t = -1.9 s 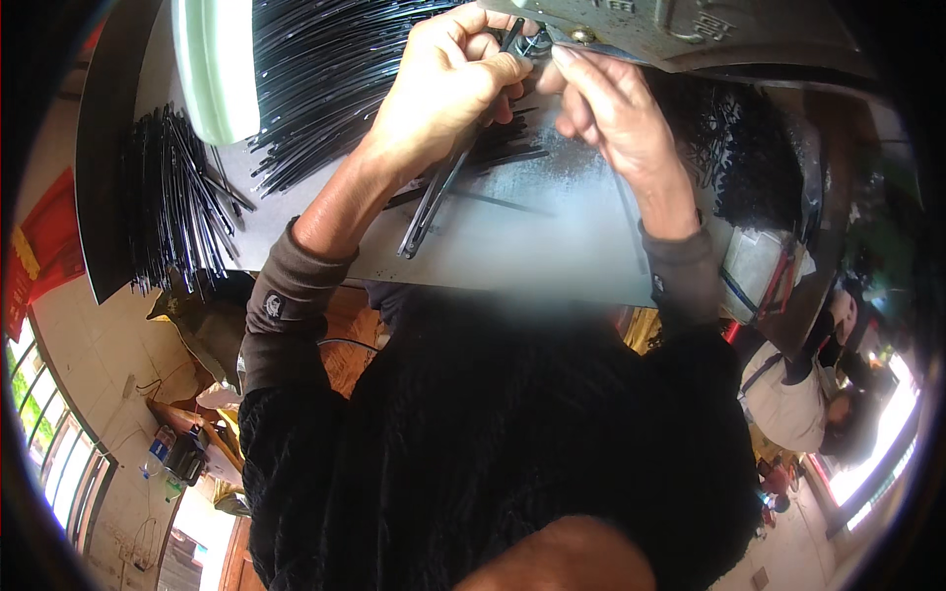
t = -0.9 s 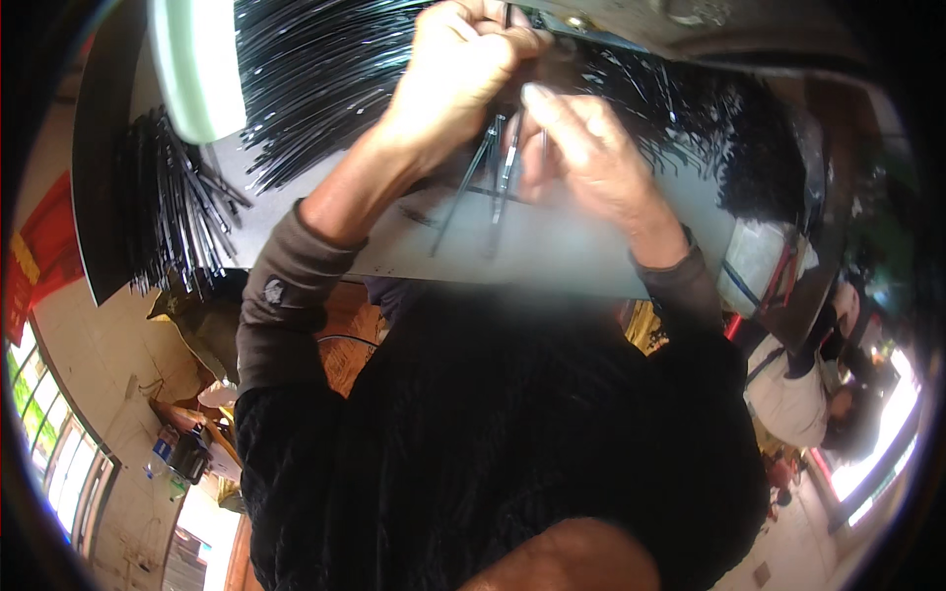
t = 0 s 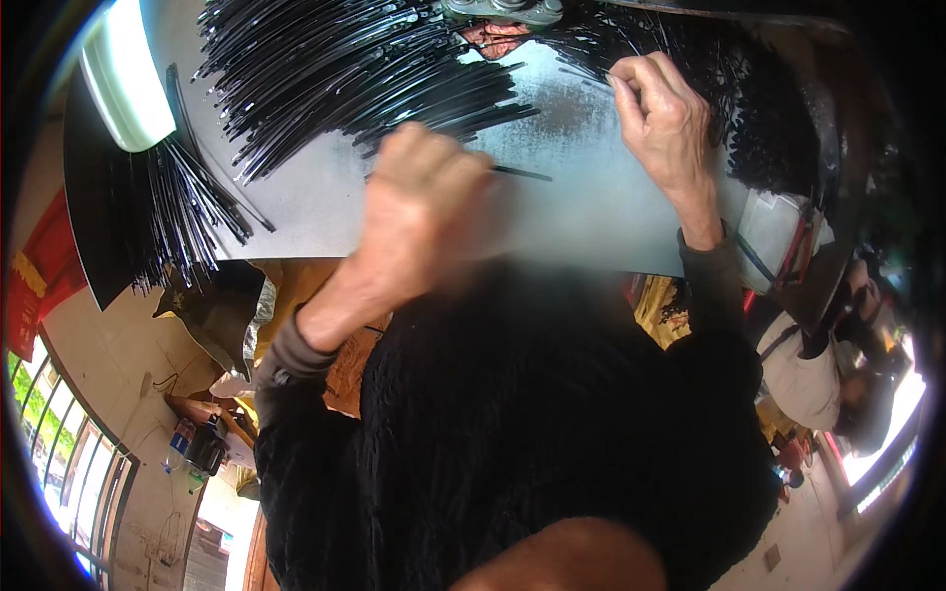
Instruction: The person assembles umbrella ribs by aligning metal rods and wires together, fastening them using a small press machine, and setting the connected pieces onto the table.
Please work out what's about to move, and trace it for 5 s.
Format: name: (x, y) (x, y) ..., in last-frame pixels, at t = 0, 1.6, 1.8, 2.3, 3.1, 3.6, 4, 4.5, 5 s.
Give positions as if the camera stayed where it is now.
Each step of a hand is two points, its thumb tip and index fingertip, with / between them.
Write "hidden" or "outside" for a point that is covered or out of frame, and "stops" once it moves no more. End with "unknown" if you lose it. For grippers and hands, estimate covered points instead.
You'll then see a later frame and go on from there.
short black metal rod: (488, 167) (488, 39) (487, 19) (496, 19) (527, 26) (513, 106) (530, 89) (550, 69) (556, 62)
long black umbrella rib: hidden hidden hidden hidden hidden hidden outside (465, 15) (477, 27)
thin hooked wire: hidden (623, 81) (537, 52) (527, 37) (536, 10) hidden hidden hidden hidden
left hand: (464, 176)/(477, 158) (479, 54)/(476, 50) (494, 29)/(492, 13) (488, 29)/(488, 15) (500, 40)/outside (371, 15)/outside outside (456, 33)/(466, 8) (457, 22)/outside
right hand: (615, 81)/(618, 73) (632, 87)/(628, 71) (552, 72)/(550, 59) (523, 50)/(521, 39) (536, 17)/(518, 19) (531, 95)/(515, 84) (585, 189)/(589, 181) (520, 67)/(522, 52) (529, 52)/(527, 40)

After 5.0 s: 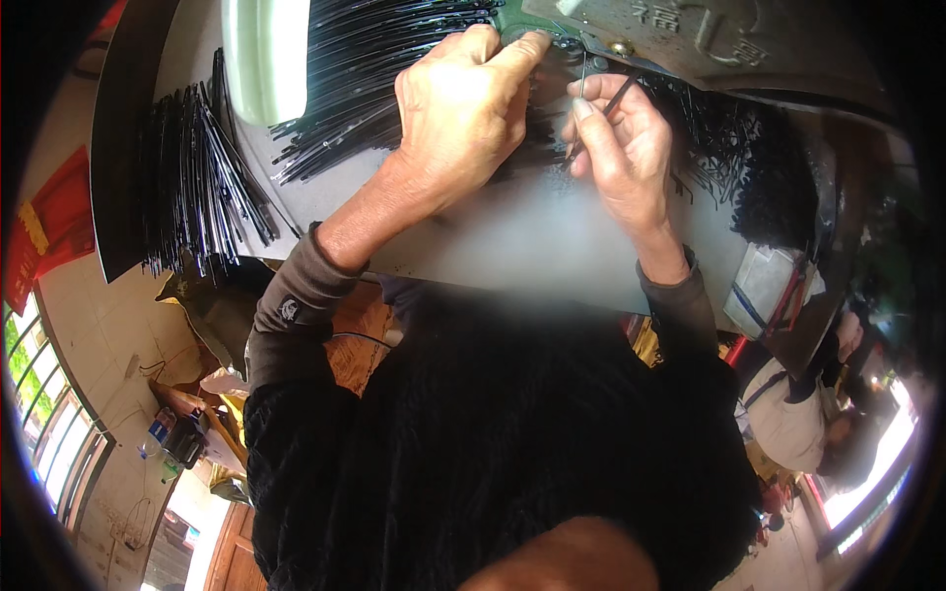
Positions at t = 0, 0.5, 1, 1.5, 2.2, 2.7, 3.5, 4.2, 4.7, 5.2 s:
short black metal rod: (600, 120) (596, 111) (573, 123) (545, 105) hidden hidden hidden hidden hidden hidden
long black umbrella rib: (532, 74) (534, 71) (498, 120) (463, 116) (503, 35) (514, 35) (578, 181) (521, 155) (520, 157) (515, 161)
long thin black wire rib: hidden hidden hidden hidden hidden hidden hidden (568, 105) (623, 181) (616, 180)
left hand: (514, 65)/(542, 38) (514, 65)/(545, 36) (498, 124)/(502, 124) (447, 118)/(452, 140) (490, 26)/(511, 40) (482, 17)/(500, 26) (541, 134)/(552, 136) (542, 77)/(550, 89) (569, 84)/(565, 67) (565, 80)/(566, 50)
right hand: (575, 105)/(574, 92) (570, 99)/(570, 86) (594, 97)/(567, 105) (563, 83)/(528, 75) (674, 75)/(649, 63) (663, 76)/(638, 65) (783, 220)/(789, 207) (577, 106)/(563, 92) (595, 77)/(583, 81) (583, 76)/(569, 78)

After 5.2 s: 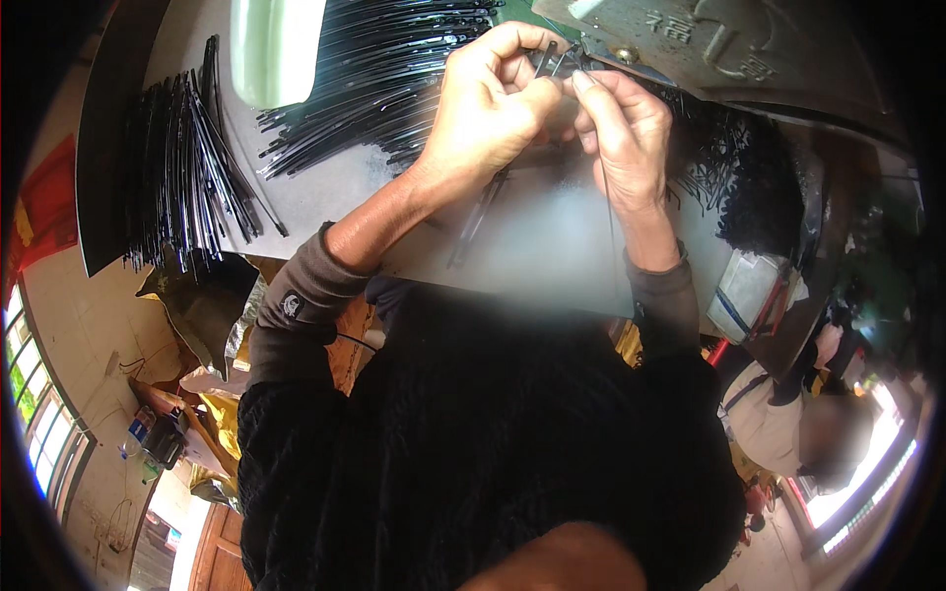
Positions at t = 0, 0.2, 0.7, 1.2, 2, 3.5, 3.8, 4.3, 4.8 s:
long black umbrella rib: (506, 163) (505, 155) (480, 152) (520, 152) (538, 146) (379, 160) (209, 139) (212, 176) (212, 176)
long thin black wire rib: (606, 185) (610, 175) (581, 91) (577, 97) (585, 90) hidden hidden hidden hidden
short black metal rod: hidden hidden hidden hidden hidden (456, 189) (456, 189) (502, 206) (514, 208)
thin hooked wire: hidden hidden hidden hidden hidden hidden hidden (617, 129) (645, 182)
left hand: (561, 84)/(563, 54) (563, 75)/(569, 48) (565, 74)/(574, 54) (584, 64)/(566, 54) (588, 62)/(571, 51) (435, 19)/(437, 16) (310, 152)/(300, 133) (470, 217)/(482, 207) (509, 217)/(520, 204)
right hand: (578, 80)/(564, 82) (585, 72)/(571, 72) (573, 96)/(548, 132) (574, 100)/(550, 147) (579, 97)/(562, 144) (577, 187)/(586, 166) (618, 138)/(622, 131) (625, 138)/(629, 130) (628, 176)/(627, 164)

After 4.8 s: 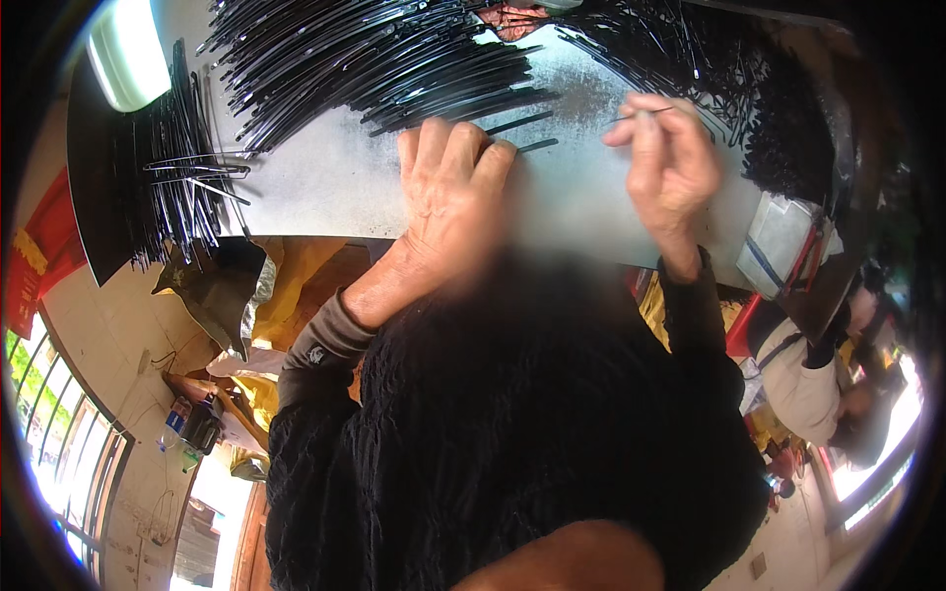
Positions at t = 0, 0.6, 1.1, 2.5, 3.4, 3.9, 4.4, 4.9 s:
short black metal rod: (503, 152) (501, 11) (509, 4) (491, 72) (587, 57) (582, 52) (581, 40) (584, 34)
thin hooked wire: (650, 112) (536, 42) (548, 19) hidden hidden hidden hidden hidden
thin hooked wire: hidden hidden hidden hidden (556, 34) (555, 16) (557, 2) (550, 3)
left hand: (503, 163)/(510, 147) (485, 27)/outside (490, 35)/(505, 2) (371, 54)/(362, 38) (489, 19)/outside (487, 15)/outside (479, 2)/outside (468, 35)/outside
right hand: (630, 107)/(627, 93) (537, 71)/(536, 56) (547, 37)/(540, 29) (498, 52)/(478, 70) (554, 64)/(554, 56) (550, 43)/(548, 36) (552, 29)/(550, 25) (551, 31)/(546, 36)

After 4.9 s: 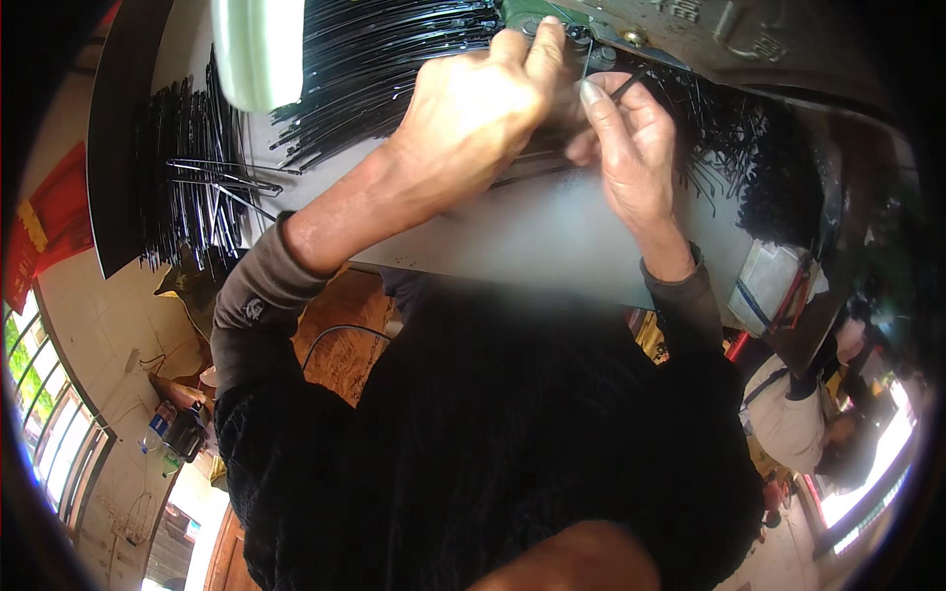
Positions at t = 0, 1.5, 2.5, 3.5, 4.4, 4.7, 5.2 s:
long black umbrella rib: (554, 66) (506, 16) (504, 23) (603, 171) (523, 150) (513, 153) (511, 146)
long thin black wire rib: hidden hidden hidden hidden (588, 75) (588, 60) (596, 56)
left hand: (512, 86)/(553, 31) (473, 9)/(499, 25) (474, 14)/(499, 21) (540, 97)/(566, 114) (570, 78)/(565, 81) (566, 71)/(569, 48) (562, 65)/(574, 31)
right hand: (585, 91)/(579, 93) (680, 58)/(641, 37) (670, 76)/(637, 64) (759, 168)/(763, 158) (596, 80)/(589, 78) (591, 69)/(584, 71) (596, 57)/(582, 58)

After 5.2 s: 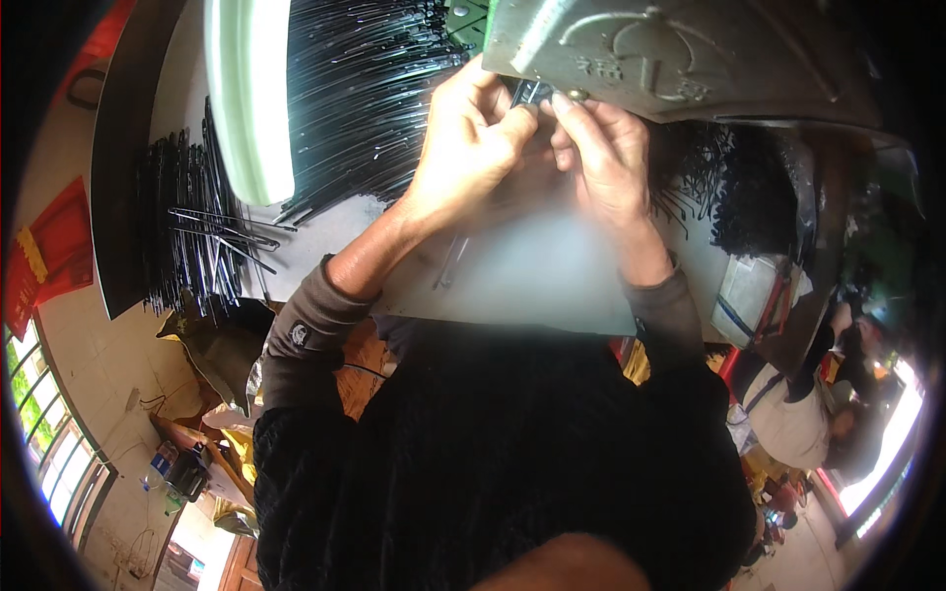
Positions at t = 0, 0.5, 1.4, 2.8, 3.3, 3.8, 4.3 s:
long black umbrella rib: (485, 195) (466, 196) (509, 198) (473, 191) (483, 201) (522, 175) (526, 179)
long thin black wire rib: (559, 100) (547, 113) hidden (540, 234) (544, 202) (547, 170) (546, 176)
left hand: (527, 113)/(537, 77) (530, 107)/(529, 102) (548, 115)/(538, 115) (516, 99)/(506, 99) (514, 103)/(501, 106) (541, 105)/(513, 98) (550, 102)/(519, 99)
right hand: (558, 102)/(546, 103) (551, 116)/(532, 150) (536, 152)/(530, 198) (885, 289)/(899, 251) (561, 197)/(548, 189) (544, 200)/(533, 192) (536, 193)/(538, 227)

